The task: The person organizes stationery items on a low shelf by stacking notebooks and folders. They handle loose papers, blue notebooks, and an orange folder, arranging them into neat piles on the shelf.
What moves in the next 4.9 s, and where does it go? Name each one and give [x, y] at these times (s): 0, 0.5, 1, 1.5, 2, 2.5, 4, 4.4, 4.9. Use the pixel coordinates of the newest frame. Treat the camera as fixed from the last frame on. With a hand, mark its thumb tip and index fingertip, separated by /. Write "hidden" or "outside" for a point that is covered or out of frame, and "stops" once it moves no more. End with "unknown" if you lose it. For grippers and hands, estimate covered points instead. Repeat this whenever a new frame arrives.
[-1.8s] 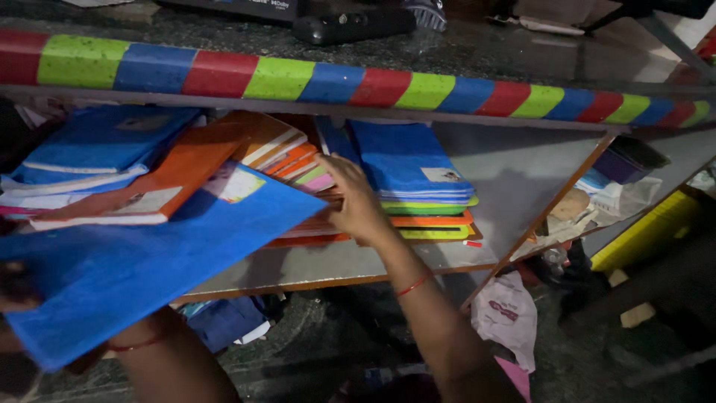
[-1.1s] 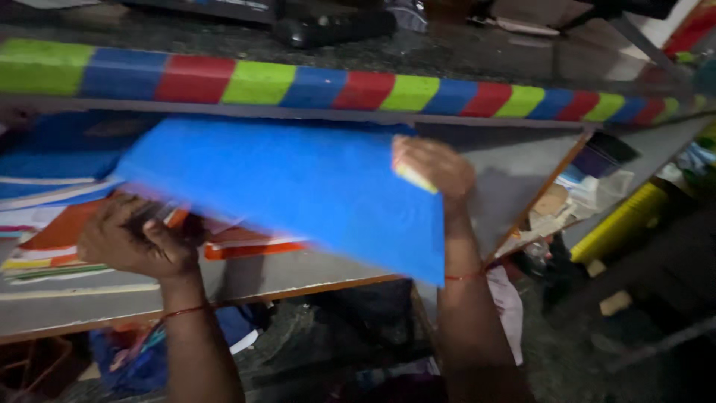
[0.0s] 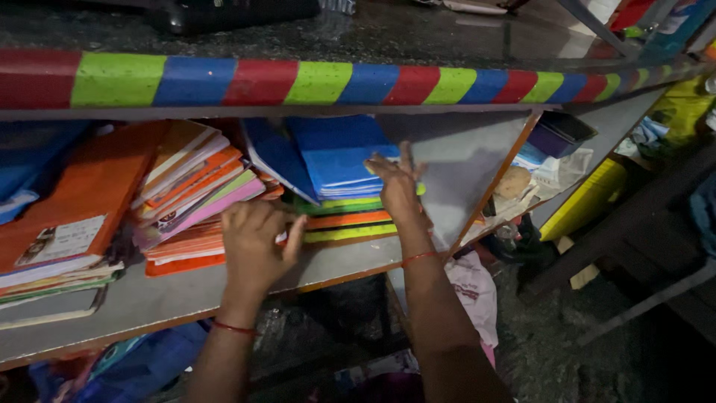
large blue notebook: [345, 151] [339, 149] [359, 154] stops
orange covered notebook: [84, 196] [84, 196] [54, 197] [127, 243] [181, 221] [193, 206] [345, 143] [339, 145] [333, 141]
left hand: [302, 217]/[292, 221] [193, 222]/[154, 213] [108, 237]/[90, 199] [100, 301]/[110, 287] [63, 212]/[58, 197] [15, 259]/[110, 170] [262, 230]/[293, 186] [292, 217]/[300, 200] [274, 211]/[281, 199]
right hand: [391, 177]/[367, 163] [391, 189]/[363, 165] [370, 164]/[359, 143] [295, 182]/[305, 123] [298, 183]/[289, 180] [304, 173]/[297, 169] [403, 160]/[400, 137] [389, 163]/[382, 155] [382, 161]/[375, 149]

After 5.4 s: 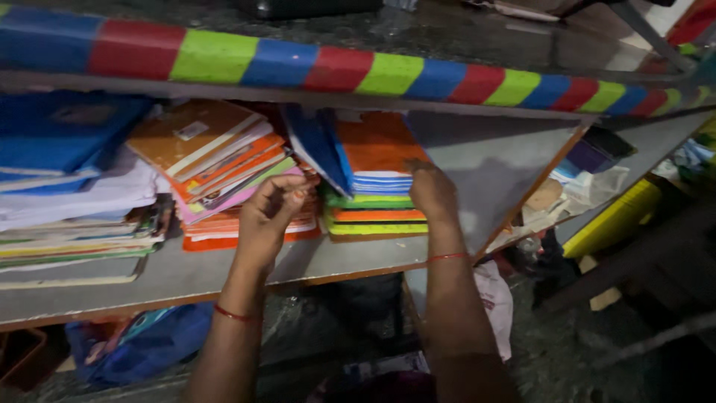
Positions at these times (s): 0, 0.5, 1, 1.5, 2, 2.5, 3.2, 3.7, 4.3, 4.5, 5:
blue notebook with astronaut rocket label: [62, 131] [62, 131] [44, 132] [36, 152] [37, 301] [140, 299] [331, 206] [315, 221] [263, 193] [291, 198] [213, 175]
blue notebook with picture label: hidden hidden hidden hidden [211, 318] [289, 324] [377, 142] [353, 158] [327, 146] [345, 153] [376, 152]
left hand: [300, 192]/[302, 180] [93, 181]/[69, 174] [105, 175]/[70, 163] outside outside outside/[45, 239] [322, 196]/[295, 175] [313, 190]/[280, 172] [215, 165]/[193, 155] [237, 170]/[214, 177] [135, 160]/[141, 166]
right hand: [419, 175]/[409, 160] [382, 172]/[394, 163] [377, 170]/[388, 154] [382, 152]/[388, 136] [260, 223]/[236, 210] [237, 273]/[233, 204] [378, 204]/[399, 167] [361, 256]/[356, 230] [345, 227]/[345, 196] [368, 209]/[361, 188] [432, 168]/[428, 162]

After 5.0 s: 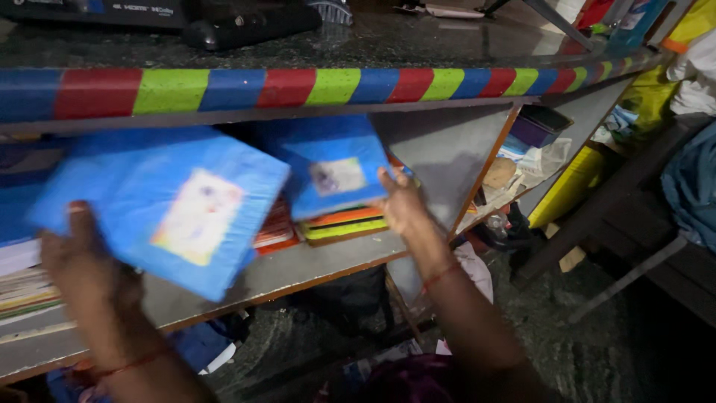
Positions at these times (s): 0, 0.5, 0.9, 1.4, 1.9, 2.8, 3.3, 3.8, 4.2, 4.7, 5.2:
blue notebook with astronaut rocket label: [162, 207] [167, 201] [152, 202] [216, 212] [243, 195] [261, 160] [282, 158] [322, 183] [297, 235] [305, 325] [305, 238]
blue notebook with picture label: [324, 162] [340, 142] [340, 141] [328, 145] stops
blue notebook with two-figure label: [22, 179] [22, 179] [22, 179] [22, 179] [22, 179] outside outside [33, 337] [178, 289] [189, 256] [298, 179]
left hand: [77, 204]/[84, 210] [94, 203]/[81, 186] [76, 199]/[67, 182] [146, 191]/[139, 178] [93, 209]/[72, 206] [61, 226]/[0, 224] outside outside [4, 264]/[79, 263] [29, 228]/[84, 218] [255, 206]/[214, 186]
right hand: [381, 170]/[379, 165] [387, 143]/[382, 146] [390, 144]/[387, 150] [323, 172]/[301, 194] [307, 187]/[302, 163] [314, 162]/[308, 160] [336, 156]/[332, 152] [384, 174]/[371, 144] [303, 243]/[294, 240] [301, 241]/[291, 232] [354, 170]/[342, 160]

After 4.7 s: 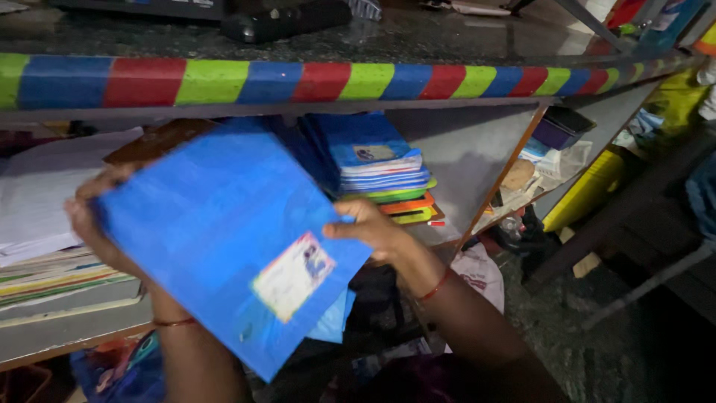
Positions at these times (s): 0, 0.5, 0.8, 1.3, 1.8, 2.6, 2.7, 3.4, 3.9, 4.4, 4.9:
blue notebook with astronaut rocket label: [330, 313] [332, 229] [266, 176] [220, 164] [216, 164] [281, 167] [279, 168] [380, 127] [356, 140] stops
blue notebook with two-figure label: [235, 241] [330, 171] [333, 174] [393, 139] [365, 137] [374, 137] [374, 137] [374, 137] hidden hidden hidden
left hand: [80, 209]/[129, 202] [284, 196]/[246, 176] [319, 212]/[263, 192] [191, 179]/[165, 153] [187, 179]/[158, 152] [252, 177]/[231, 146] [250, 179]/[226, 147] [281, 212]/[268, 179] [268, 195]/[261, 174] [246, 184]/[241, 169] [252, 200]/[249, 186]
right hand: [326, 232]/[315, 223] [379, 164]/[368, 154] [379, 168]/[365, 161] [434, 139]/[429, 133] [399, 137]/[408, 121] [367, 163]/[317, 178] [350, 167]/[318, 175] [416, 129]/[417, 120] [404, 140]/[403, 137] [327, 198]/[326, 175] [311, 196]/[312, 161]

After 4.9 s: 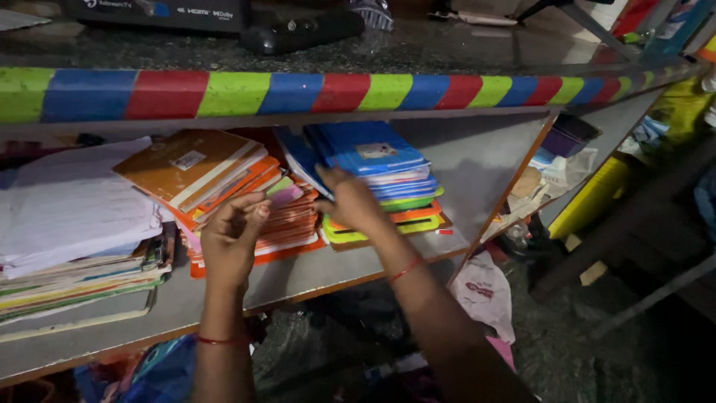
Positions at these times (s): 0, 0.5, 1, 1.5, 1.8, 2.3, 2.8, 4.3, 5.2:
blue notebook with yellow ball label: [304, 160] [362, 149] [375, 145] [370, 148] [371, 144] [371, 144] [371, 144] [382, 187] [336, 195]
left hand: [263, 210]/[260, 195] [299, 219]/[298, 206] [307, 220]/[306, 207] [298, 221]/[296, 208] [242, 203]/[209, 177] [243, 211]/[218, 185] [238, 211]/[210, 186] [354, 221]/[339, 196] [312, 195]/[290, 184]
right hand: [321, 205]/[323, 169] [387, 155]/[389, 141] [393, 165]/[391, 158] [396, 163]/[389, 171] [353, 159]/[350, 158] [249, 124]/[256, 101] [268, 144]/[267, 134] [436, 193]/[439, 186] [380, 211]/[386, 183]

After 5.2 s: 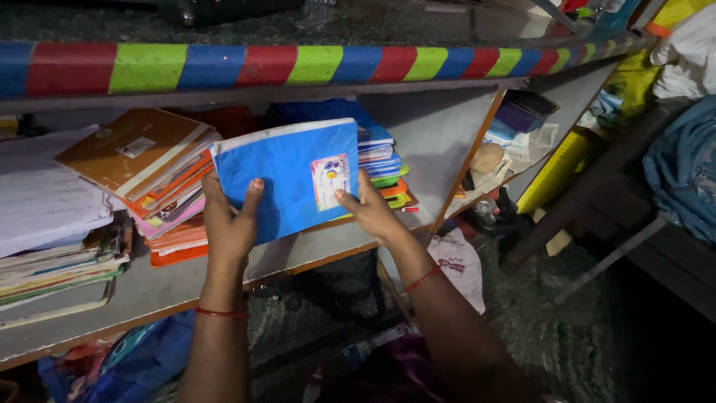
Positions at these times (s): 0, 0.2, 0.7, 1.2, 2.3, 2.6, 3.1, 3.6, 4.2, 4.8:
blue notebook with yellow ball label: [289, 179] [283, 182] [301, 205] [310, 197] [309, 172] [307, 171] [303, 177] [297, 185] [294, 170] [350, 127]
left hand: [258, 180]/[236, 170] [250, 182]/[230, 170] [281, 198]/[272, 177] [269, 204]/[251, 173] [270, 190]/[274, 175] [266, 191]/[270, 176] [259, 195]/[278, 189] [255, 195]/[282, 196] [276, 191]/[269, 190] [223, 178]/[218, 168]
right hand: [336, 194]/[342, 166] [329, 194]/[332, 166] [317, 208]/[322, 182] [333, 209]/[329, 195] [365, 171]/[350, 169] [363, 172]/[349, 169] [354, 178]/[332, 178] [338, 179]/[318, 177] [343, 199]/[340, 178] [385, 146]/[383, 133]

